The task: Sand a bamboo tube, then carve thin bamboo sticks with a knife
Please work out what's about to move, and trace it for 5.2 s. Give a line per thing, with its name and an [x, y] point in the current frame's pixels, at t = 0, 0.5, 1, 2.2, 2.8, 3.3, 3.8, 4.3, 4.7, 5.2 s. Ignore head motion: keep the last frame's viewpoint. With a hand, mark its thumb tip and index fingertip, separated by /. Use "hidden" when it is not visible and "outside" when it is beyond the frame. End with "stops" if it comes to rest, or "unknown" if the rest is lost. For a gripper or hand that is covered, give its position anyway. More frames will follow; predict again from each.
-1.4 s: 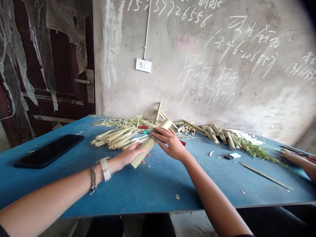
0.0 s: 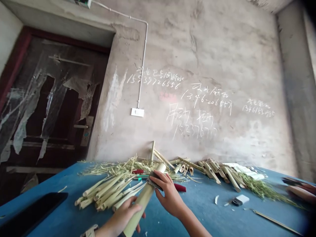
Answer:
thick pale bamboo tube: [146, 195] [149, 191] [148, 192] [156, 201] [153, 197] [148, 198] [146, 200] stops
dark folded sandpaper: [154, 182] [155, 182] [153, 184] [160, 189] [157, 190] [155, 191] [148, 212] [156, 198] [153, 203] [151, 208]
left hand: [141, 206]/[144, 203] [140, 206]/[143, 205] [141, 212]/[143, 205] [148, 227]/[148, 209] [136, 214]/[137, 202] [140, 220]/[138, 204] [138, 221]/[141, 205] [139, 223]/[142, 206] [139, 223]/[140, 209] [139, 222]/[139, 209]
right hand: [157, 190]/[148, 178] [157, 192]/[149, 180] [155, 210]/[140, 187] [161, 197]/[154, 186] [164, 193]/[155, 187] [157, 193]/[150, 189] [149, 208]/[143, 208] [152, 203]/[146, 201] [151, 207]/[143, 204] [151, 216]/[140, 204]

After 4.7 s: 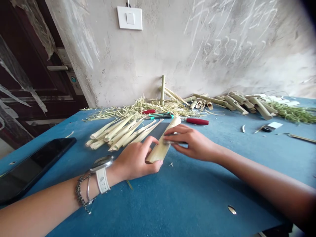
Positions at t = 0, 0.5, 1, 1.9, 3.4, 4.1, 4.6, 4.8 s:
thick pale bamboo tube: [165, 140] [165, 140] [165, 139] [173, 145] [167, 141] stops
dark folded sandpaper: [175, 141] [174, 146] [172, 148] [174, 140] [173, 155] [173, 155] [175, 148] [175, 147]
left hand: [161, 161]/[159, 147] [160, 159]/[156, 147] [160, 157]/[157, 145] [164, 170]/[166, 159] [161, 166]/[149, 157] stops
right hand: [173, 145]/[161, 143] [175, 153]/[159, 144] [174, 150]/[161, 146] [181, 142]/[166, 136] [169, 161]/[162, 162] [169, 158]/[161, 161] [170, 155]/[161, 158] [171, 153]/[162, 156]

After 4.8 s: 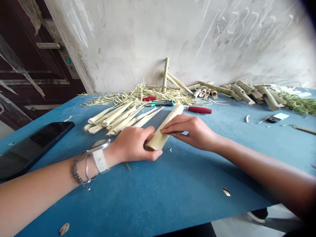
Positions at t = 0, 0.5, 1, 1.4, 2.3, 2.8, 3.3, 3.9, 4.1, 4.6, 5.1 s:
thick pale bamboo tube: [165, 128] [164, 128] [163, 127] [163, 130] [166, 128] [166, 129] [167, 129] [167, 129] [166, 129] [169, 132] [171, 132]
dark folded sandpaper: [175, 133] [178, 127] [171, 134] [176, 126] [173, 136] [178, 119] [181, 120] [170, 150] [174, 126] [176, 129] [176, 125]
right hand: [169, 139]/[160, 141] [171, 135]/[162, 137] [171, 135]/[158, 136] [175, 130]/[161, 131] [176, 131]/[163, 132] [182, 122]/[164, 122] [186, 121]/[166, 120] [182, 142]/[160, 148] [182, 130]/[161, 128] [181, 130]/[164, 129] [182, 133]/[165, 126]

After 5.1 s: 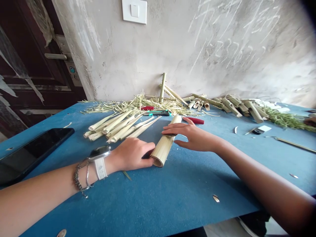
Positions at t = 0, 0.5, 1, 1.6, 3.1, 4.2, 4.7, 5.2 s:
dark folded sandpaper: [171, 134] [172, 141] [171, 145] [171, 133] [175, 134] [176, 130] [171, 141] [167, 146]
left hand: [157, 160]/[147, 157] [155, 156]/[145, 154] [153, 155]/[145, 154] [153, 155]/[145, 154] [147, 152]/[145, 153] stops
right hand: [177, 142]/[162, 135] [177, 146]/[163, 141] [176, 147]/[162, 144] [176, 138]/[162, 133] [177, 137]/[163, 135] [179, 135]/[164, 132] [175, 142]/[160, 140] [176, 146]/[158, 143]

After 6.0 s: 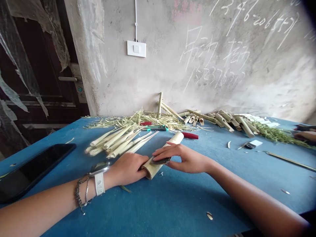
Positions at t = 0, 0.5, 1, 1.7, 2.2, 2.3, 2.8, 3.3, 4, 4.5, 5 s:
thick pale bamboo tube: [163, 155] [163, 154] [162, 155] [166, 153] [168, 150] [167, 150] [166, 155] [168, 151] [167, 150] [166, 149] [171, 141]
dark folded sandpaper: [162, 160] [166, 154] [167, 150] [165, 153] [169, 149] [168, 149] [163, 158] [169, 149] [165, 158] [166, 153] [167, 148]
left hand: [148, 169]/[144, 170] [147, 169]/[143, 170] [145, 166]/[143, 171] [141, 159]/[140, 163] [142, 156]/[146, 158] [143, 156]/[146, 158] [138, 159]/[138, 161] [143, 158]/[147, 159] [137, 157]/[139, 158] [141, 156]/[142, 156] [142, 154]/[147, 154]
right hand: [168, 161]/[154, 158] [170, 155]/[157, 151] [177, 152]/[158, 146] [166, 159]/[157, 149] [169, 156]/[160, 146] [169, 156]/[160, 146] [162, 160]/[154, 150] [169, 156]/[160, 146] [166, 148]/[156, 146] [167, 147]/[158, 142] [173, 140]/[160, 136]

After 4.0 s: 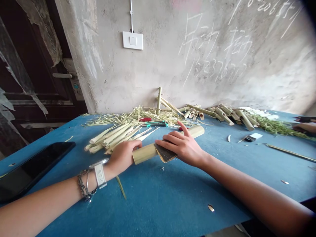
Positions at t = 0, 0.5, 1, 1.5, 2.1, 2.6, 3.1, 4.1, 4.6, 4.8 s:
thick pale bamboo tube: [168, 145] [166, 145] [171, 136] [186, 113] [188, 118] [171, 131] [171, 138] [170, 139] [168, 141] [168, 141]
dark folded sandpaper: [165, 153] [166, 148] [167, 143] [174, 138] [176, 138] [177, 133] [174, 140] [174, 140] [172, 143] [172, 143]
left hand: [138, 153]/[139, 154] [141, 152]/[142, 152] [142, 150]/[147, 150] [145, 155]/[148, 148] [147, 154]/[147, 148] [147, 151]/[150, 143] [150, 154]/[150, 156] [151, 153]/[147, 153] [151, 159]/[148, 162] [152, 162]/[147, 165]
right hand: [167, 144]/[156, 141] [167, 142]/[158, 137] [173, 135]/[160, 132] [181, 130]/[165, 131] [181, 128]/[167, 128] [174, 134]/[166, 125] [172, 139]/[163, 135] [170, 142]/[162, 135] [171, 141]/[162, 138] [172, 139]/[161, 138]

